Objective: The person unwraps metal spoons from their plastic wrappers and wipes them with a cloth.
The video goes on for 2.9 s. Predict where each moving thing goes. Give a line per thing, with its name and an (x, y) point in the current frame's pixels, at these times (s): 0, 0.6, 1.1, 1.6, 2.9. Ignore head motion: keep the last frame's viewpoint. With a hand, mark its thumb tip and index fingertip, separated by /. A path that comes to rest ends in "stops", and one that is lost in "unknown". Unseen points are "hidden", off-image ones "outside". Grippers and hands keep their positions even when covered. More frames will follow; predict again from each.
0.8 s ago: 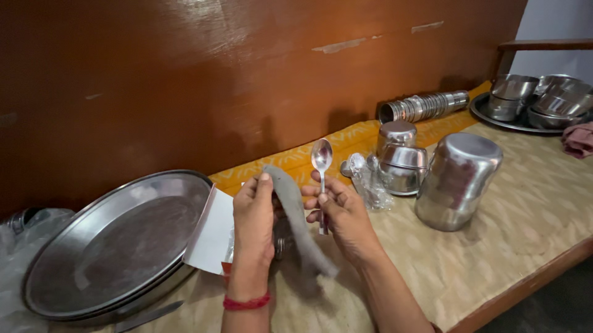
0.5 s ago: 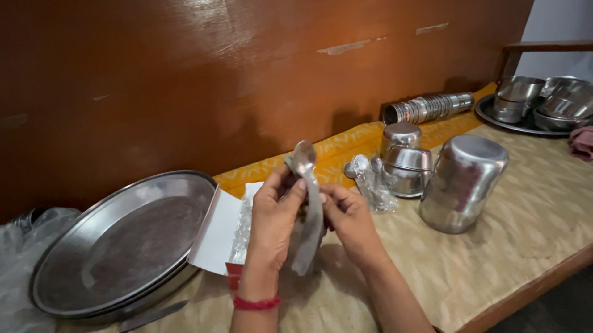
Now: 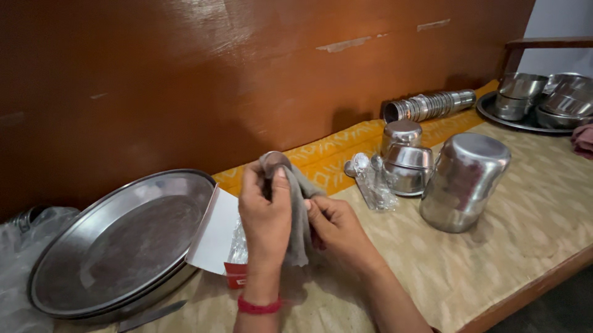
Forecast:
metal spoon: (292, 185) (283, 186) (305, 210) (314, 216) (309, 219)
gray cloth: (296, 213) (281, 206) (301, 226) (306, 233) (302, 238)
clear plastic spoon wrapper: (379, 188) (379, 188) (379, 188) (366, 184) (325, 162)
left hand: (278, 170)/(277, 163) (258, 176)/(244, 162) (285, 177)/(283, 172) (296, 186)/(292, 180) (290, 190)/(284, 184)
right hand: (307, 202)/(307, 221) (319, 198)/(307, 204) (367, 192)/(372, 188) (383, 186)/(392, 185) (363, 192)/(366, 177)

